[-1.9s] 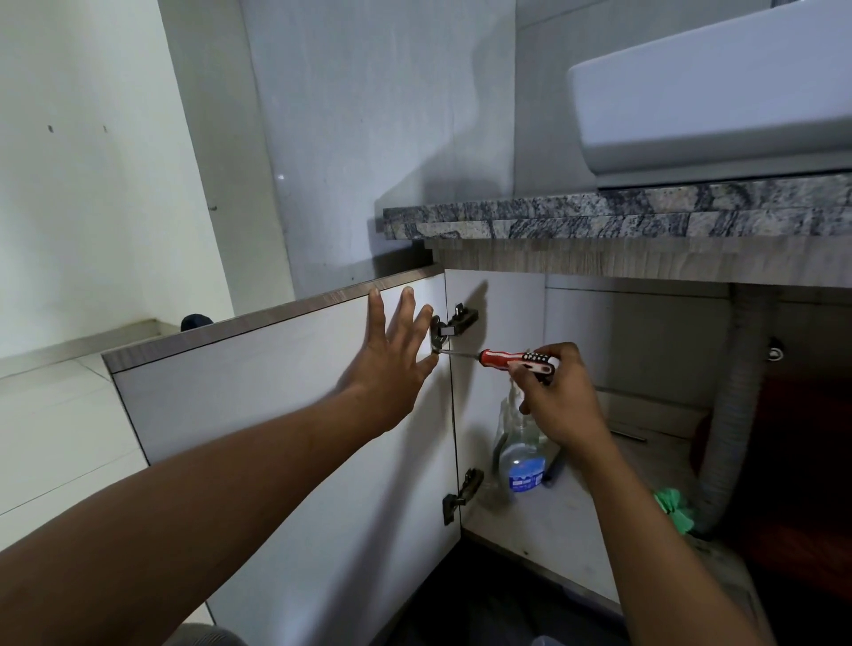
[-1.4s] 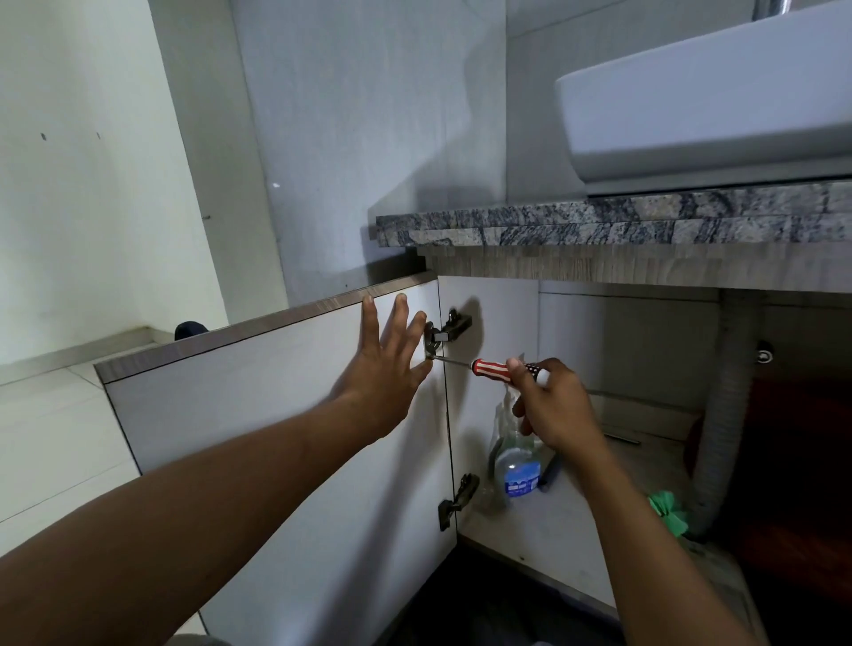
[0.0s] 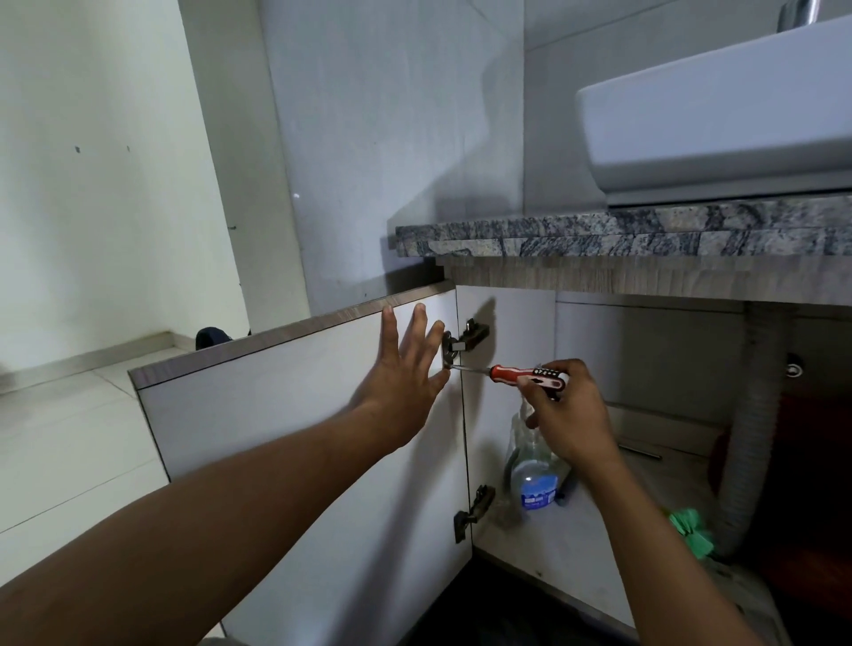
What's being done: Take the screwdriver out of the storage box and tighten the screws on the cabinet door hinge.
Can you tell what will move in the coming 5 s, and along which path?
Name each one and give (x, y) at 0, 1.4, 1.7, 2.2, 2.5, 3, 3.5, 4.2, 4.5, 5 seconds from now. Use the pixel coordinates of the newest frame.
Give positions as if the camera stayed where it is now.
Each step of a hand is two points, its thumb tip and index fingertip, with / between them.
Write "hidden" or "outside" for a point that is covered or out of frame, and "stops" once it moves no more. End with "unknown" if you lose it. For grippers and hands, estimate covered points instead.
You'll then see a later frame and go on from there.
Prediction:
screwdriver with stars-and-stripes handle: (509, 376) (524, 554) (520, 557) (517, 552) (512, 555) (513, 553) (514, 547) stops
left hand: (429, 403)/(454, 352) (432, 571)/(455, 513) (438, 571)/(460, 509) (442, 563)/(458, 505) stops
right hand: (525, 375)/(540, 371) (539, 561)/(548, 557) (527, 568)/(537, 555) (527, 564)/(538, 552) (522, 566)/(531, 554) (523, 564)/(535, 553) (533, 558)/(546, 551) (529, 544)/(544, 545) (523, 550)/(543, 546) (528, 537)/(538, 555)

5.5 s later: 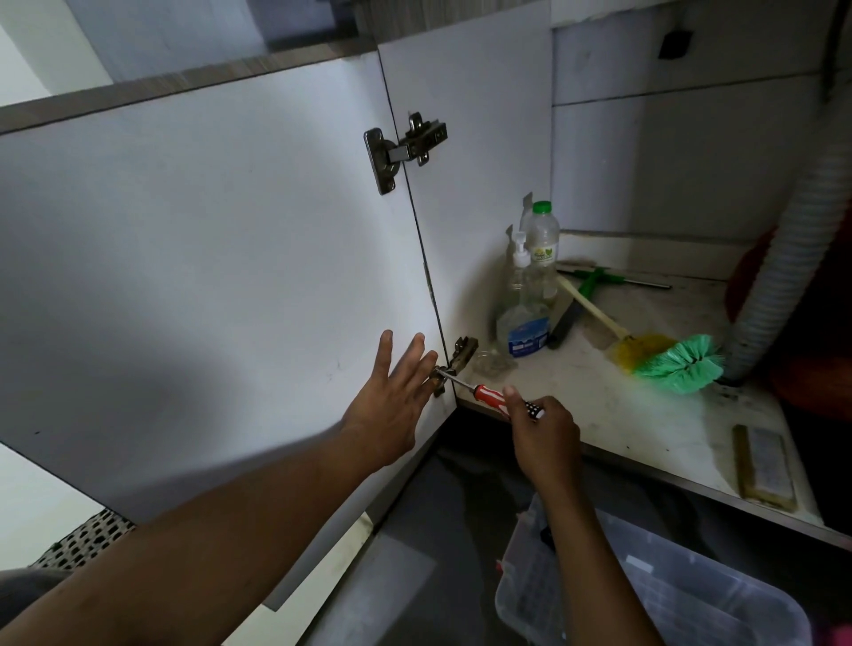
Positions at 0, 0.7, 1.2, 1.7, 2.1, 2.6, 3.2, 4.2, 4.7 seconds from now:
right hand: (504, 391)/(522, 401) (502, 384)/(513, 402) (505, 388)/(515, 402) (496, 396)/(517, 383) (506, 388)/(528, 380) (496, 397)/(523, 378) (500, 398)/(520, 383) (493, 391)/(505, 389) (487, 404)/(504, 390)

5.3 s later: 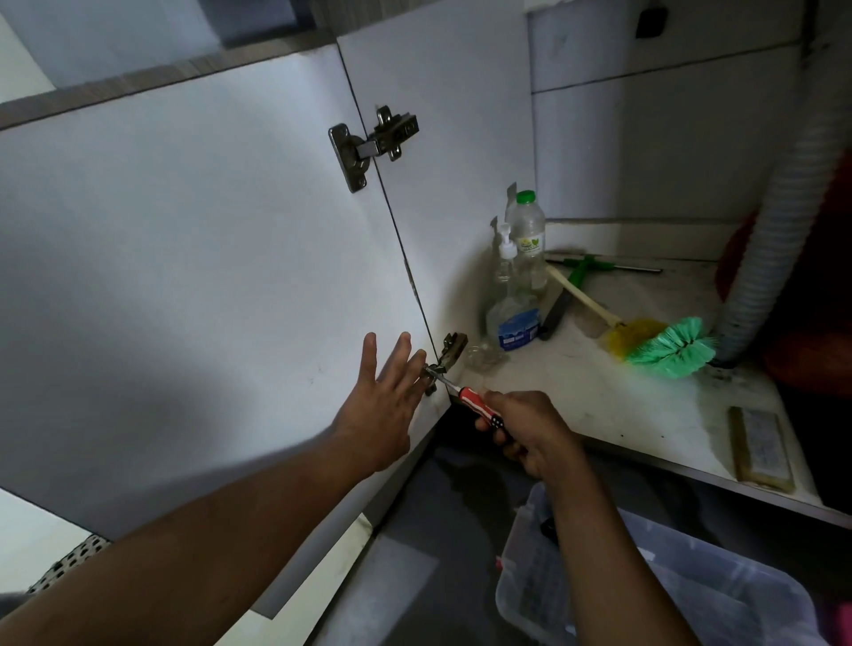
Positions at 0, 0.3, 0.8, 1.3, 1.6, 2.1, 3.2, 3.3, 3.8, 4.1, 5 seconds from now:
screwdriver with stars-and-stripes handle: (475, 402) (482, 398) (480, 401) (478, 392) (480, 399) (490, 423) (484, 419) stops
right hand: (479, 389)/(481, 406) (481, 407)/(492, 391) (489, 386)/(489, 393) (479, 399)/(488, 382) (491, 388)/(491, 397) (491, 427)/(499, 429) (483, 425)/(493, 419) (484, 426)/(490, 415) (489, 402)/(509, 394) (501, 393)/(520, 386) (506, 399)/(525, 394)

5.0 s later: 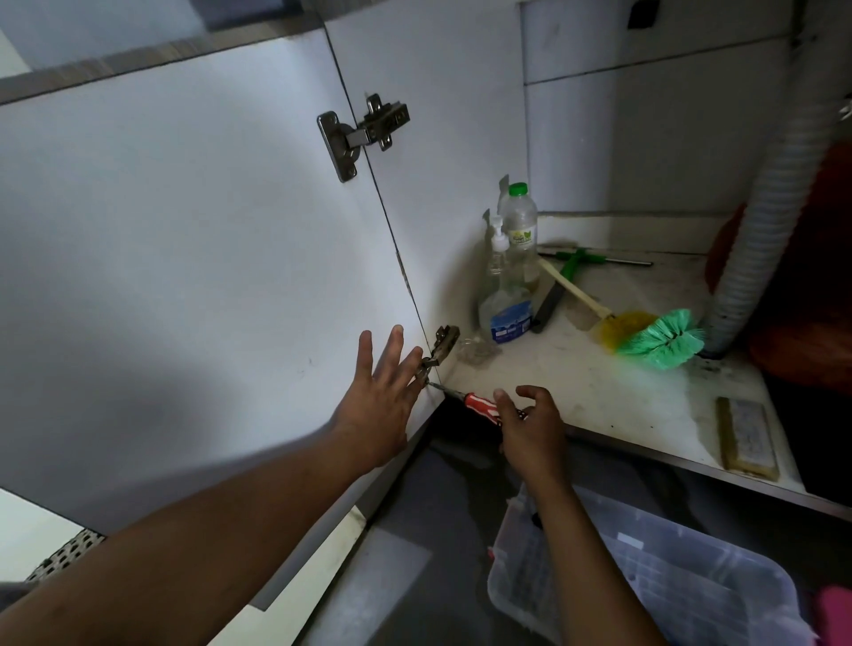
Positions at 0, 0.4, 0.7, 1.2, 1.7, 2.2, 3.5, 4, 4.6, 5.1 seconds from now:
right hand: (496, 390)/(515, 385) (495, 386)/(517, 379) (500, 383)/(522, 380) (491, 394)/(520, 375) (493, 386)/(517, 380) (484, 399)/(516, 379) (485, 396)/(513, 377) (485, 407)/(509, 382) (485, 406)/(500, 389) (482, 395)/(504, 388)

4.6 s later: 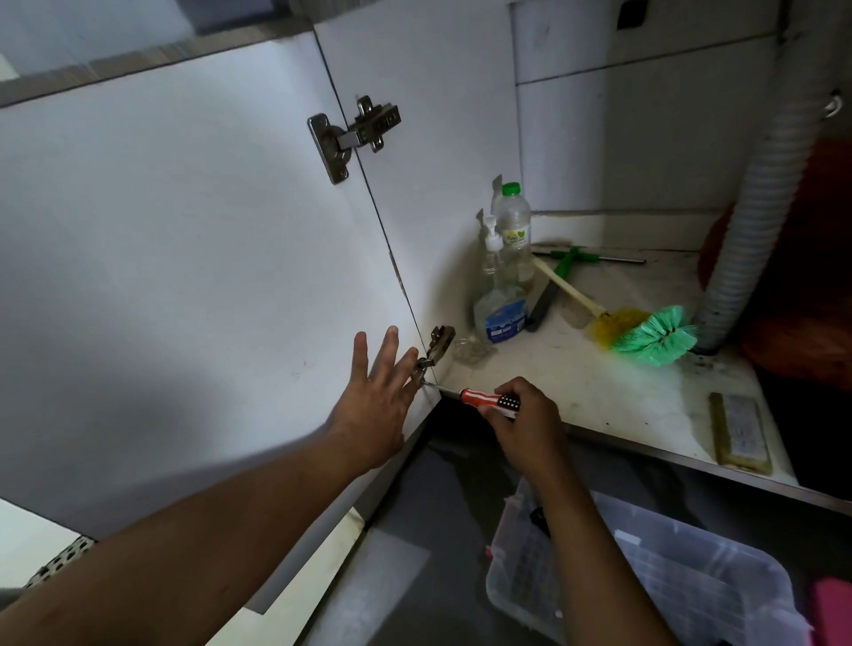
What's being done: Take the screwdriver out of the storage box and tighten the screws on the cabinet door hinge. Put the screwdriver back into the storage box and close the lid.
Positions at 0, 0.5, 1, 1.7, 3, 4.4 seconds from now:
screwdriver with stars-and-stripes handle: (474, 398) (475, 396) (471, 404) (472, 403) (477, 401) (619, 572)
left hand: (411, 430)/(419, 360) (409, 431)/(415, 361) (410, 432)/(416, 362) (410, 431)/(417, 361) (417, 435)/(421, 363) (548, 592)/(526, 503)
right hand: (481, 405)/(496, 388) (478, 394)/(500, 387) (480, 392)/(484, 408) (484, 388)/(491, 402) (478, 397)/(492, 399) (652, 593)/(646, 569)

